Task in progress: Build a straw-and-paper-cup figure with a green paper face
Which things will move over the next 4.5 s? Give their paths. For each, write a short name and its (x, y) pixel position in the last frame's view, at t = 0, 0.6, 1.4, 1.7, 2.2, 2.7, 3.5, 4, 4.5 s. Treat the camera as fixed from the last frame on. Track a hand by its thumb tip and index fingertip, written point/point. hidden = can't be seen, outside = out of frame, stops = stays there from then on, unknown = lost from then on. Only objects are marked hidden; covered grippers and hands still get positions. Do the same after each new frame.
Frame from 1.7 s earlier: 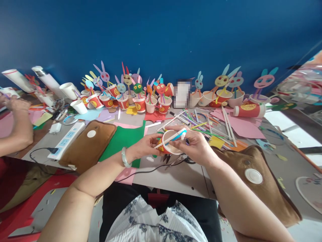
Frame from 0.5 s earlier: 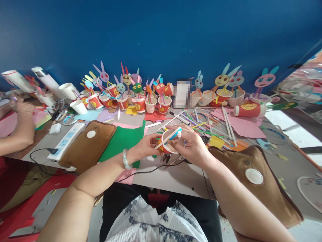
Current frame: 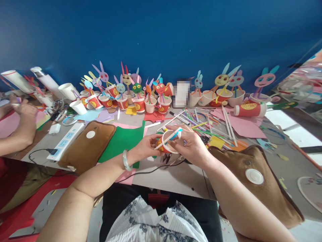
red paper cup with blue and white straws attached: (170, 143) (170, 143) (171, 140) (163, 128) (163, 133) (161, 131) (162, 130) (169, 129) (174, 126)
left hand: (166, 155)/(167, 140) (165, 155)/(167, 138) (167, 154)/(168, 137) (163, 141)/(162, 132) (164, 140)/(164, 136) (160, 134)/(162, 133) (160, 135)/(167, 133) (163, 144)/(168, 135) (164, 146)/(165, 134)
right hand: (170, 139)/(163, 138) (169, 140)/(165, 140) (169, 138)/(168, 129) (175, 129)/(172, 126) (175, 130)/(172, 132) (174, 131)/(171, 126) (160, 142)/(159, 123) (168, 137)/(165, 127) (174, 135)/(169, 124)

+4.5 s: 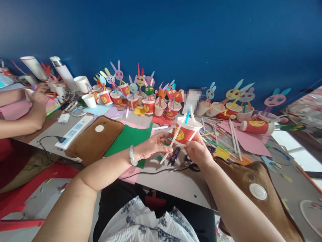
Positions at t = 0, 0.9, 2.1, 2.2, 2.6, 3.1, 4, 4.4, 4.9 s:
red paper cup with blue and white straws attached: (186, 132) (180, 134) (175, 137) (176, 136) (172, 138) (172, 138) (170, 142) stops
left hand: (174, 150)/(175, 138) (172, 135)/(164, 142) (181, 114)/(178, 117) (181, 111)/(178, 114) (173, 112)/(166, 115) (170, 113)/(169, 112) (174, 126)/(171, 129) (174, 126)/(179, 132) (172, 125)/(177, 130)
right hand: (184, 140)/(179, 129) (176, 142)/(177, 129) (171, 148)/(169, 127) (171, 148)/(171, 125) (165, 151)/(170, 130) (164, 149)/(176, 124) (163, 153)/(173, 128) (163, 154)/(169, 132) (164, 151)/(169, 129)

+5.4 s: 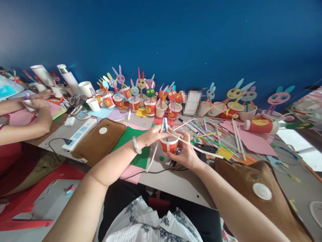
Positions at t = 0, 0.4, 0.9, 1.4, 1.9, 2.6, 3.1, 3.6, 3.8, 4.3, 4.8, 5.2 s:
red paper cup with blue and white straws attached: (169, 144) (168, 142) (171, 146) (170, 145) (168, 147) (167, 148) (168, 149) (177, 136) (178, 136) (177, 141) (173, 140) (172, 143)
left hand: (175, 134)/(173, 132) (172, 129)/(170, 130) (174, 130)/(172, 133) (172, 127)/(172, 130) (173, 128)/(173, 134) (174, 130)/(176, 135) (176, 131)/(178, 137) (174, 137)/(171, 130) (172, 134)/(173, 134) (164, 132)/(170, 135) (169, 131)/(176, 127) (177, 132)/(175, 137)
right hand: (166, 151)/(167, 133) (167, 148)/(167, 136) (181, 137)/(181, 141) (179, 138)/(182, 137) (179, 136)/(181, 144) (176, 140)/(171, 141) (173, 141)/(175, 147) (186, 132)/(185, 137) (187, 133)/(185, 136) (185, 136)/(184, 140) (181, 137)/(181, 141) (179, 138)/(180, 137)

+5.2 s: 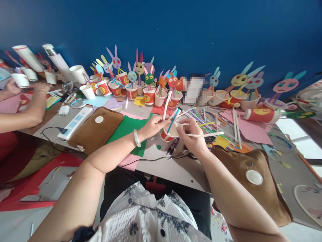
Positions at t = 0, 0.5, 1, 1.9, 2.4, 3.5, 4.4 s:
red paper cup with blue and white straws attached: (170, 132) (172, 139) (175, 135) (173, 138) (174, 143) (173, 147) (168, 134)
left hand: (175, 120)/(173, 126) (178, 127)/(179, 130) (179, 147)/(183, 125) (181, 141)/(179, 130) (183, 145)/(181, 134) (182, 135)/(182, 134) (171, 115)/(168, 119)
right hand: (178, 127)/(179, 126) (176, 126)/(178, 128) (182, 126)/(183, 127) (182, 124)/(181, 126) (180, 125)/(181, 126) (179, 125)/(176, 133) (179, 123)/(179, 126)

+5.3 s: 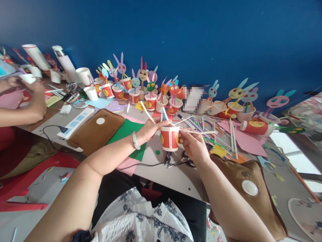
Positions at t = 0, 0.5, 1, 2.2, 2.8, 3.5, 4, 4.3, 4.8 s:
left hand: (171, 121)/(172, 124) (171, 121)/(169, 123) (171, 121)/(171, 124) (171, 120)/(167, 123) (170, 120)/(168, 124) (170, 120)/(168, 125) (173, 124)/(170, 127) (172, 123)/(168, 126) (173, 128)/(171, 129)

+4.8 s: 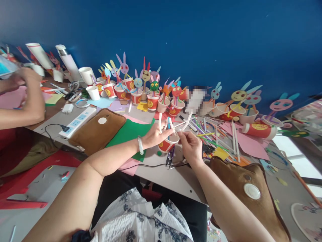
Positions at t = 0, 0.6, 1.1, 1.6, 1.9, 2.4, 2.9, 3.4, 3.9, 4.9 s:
red paper cup with blue and white straws attached: (168, 142) (165, 144) (165, 146) (165, 145) (166, 147) (166, 148) (165, 150) (164, 151) (165, 156) (167, 158)
left hand: (175, 129)/(174, 131) (177, 130)/(172, 132) (180, 133)/(174, 135) (179, 132)/(174, 135) (177, 130)/(176, 134) (177, 129)/(177, 132) (179, 129)/(172, 130) (177, 128)/(176, 127) (179, 133)/(176, 133) (182, 138)/(181, 137)
right hand: (179, 132)/(178, 137) (176, 133)/(177, 143) (172, 137)/(173, 142) (173, 136)/(174, 142) (173, 137)/(174, 141) (173, 138)/(173, 142) (172, 138)/(172, 142) (171, 139)/(172, 143) (176, 137)/(175, 138) (180, 137)/(181, 142)

